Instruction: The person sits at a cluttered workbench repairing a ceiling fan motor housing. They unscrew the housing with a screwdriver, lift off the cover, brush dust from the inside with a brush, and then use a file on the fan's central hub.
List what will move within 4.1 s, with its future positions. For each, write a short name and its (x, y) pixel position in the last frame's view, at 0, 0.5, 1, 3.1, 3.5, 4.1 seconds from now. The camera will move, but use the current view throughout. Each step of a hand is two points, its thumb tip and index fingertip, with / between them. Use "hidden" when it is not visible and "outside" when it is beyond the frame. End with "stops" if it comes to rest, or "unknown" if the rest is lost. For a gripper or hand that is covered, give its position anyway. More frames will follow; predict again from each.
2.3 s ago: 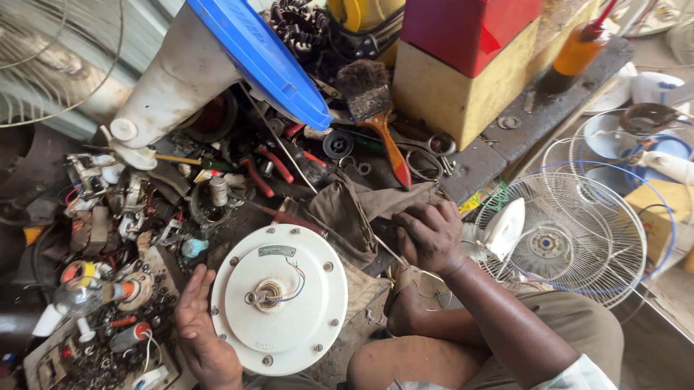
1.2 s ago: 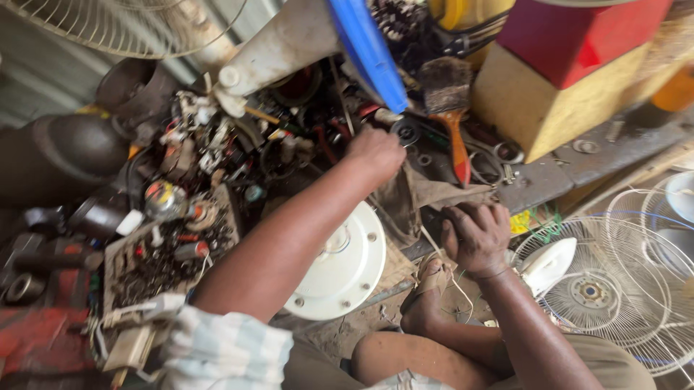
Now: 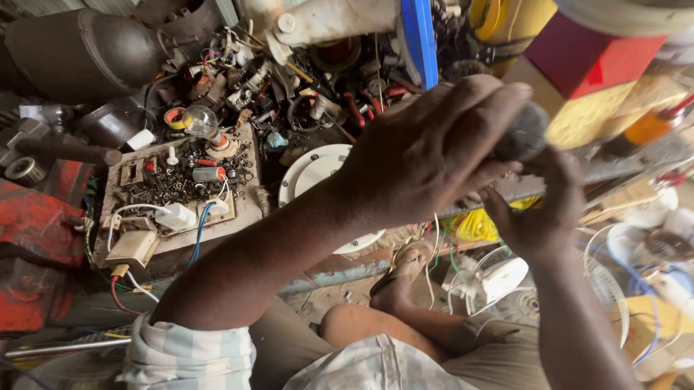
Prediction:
long black-handled screwdriver: (510, 139) (468, 144) (469, 113) hidden (425, 150) (459, 115)
left hand: (511, 173)/(510, 89) (436, 185)/(434, 131) (407, 186)/(413, 169) (359, 230)/(350, 191) (358, 224)/(346, 186) (360, 217)/(344, 181)
right hand: (480, 189)/(530, 151) (470, 133)/(532, 48) (486, 97)/(529, 12) unknown

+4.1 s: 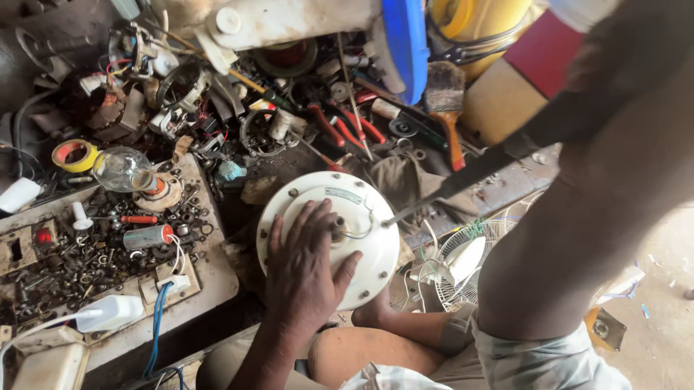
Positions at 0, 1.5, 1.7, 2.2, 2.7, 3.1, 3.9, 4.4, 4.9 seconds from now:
long black-handled screwdriver: (510, 149) (485, 106) (497, 123) (483, 108) (481, 137) (488, 120) (483, 119) (483, 110) (484, 118)
right hand: (676, 32)/(598, 44) outside/(558, 12) outside/(603, 52) outside outside/(527, 63) outside/(592, 27) outside/(569, 21) outside outside

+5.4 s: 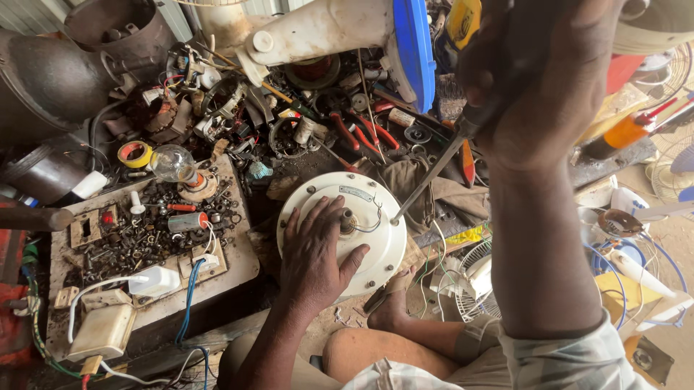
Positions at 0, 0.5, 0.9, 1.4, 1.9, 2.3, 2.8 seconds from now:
long black-handled screwdriver: (468, 122) (465, 148) (477, 139) (470, 138) (475, 157) (471, 156) (472, 146)
left hand: (364, 246)/(340, 203) (364, 246)/(340, 204) (361, 249)/(344, 198) (371, 242)/(352, 198) (428, 217)/(425, 200) (429, 216)/(426, 197) (433, 213)/(425, 193)
right hand: (637, 11)/(512, 36) (647, 55)/(505, 78) outside/(547, 13) (542, 39)/(527, 34) (542, 110)/(526, 50) (579, 83)/(520, 70) (542, 78)/(490, 39)

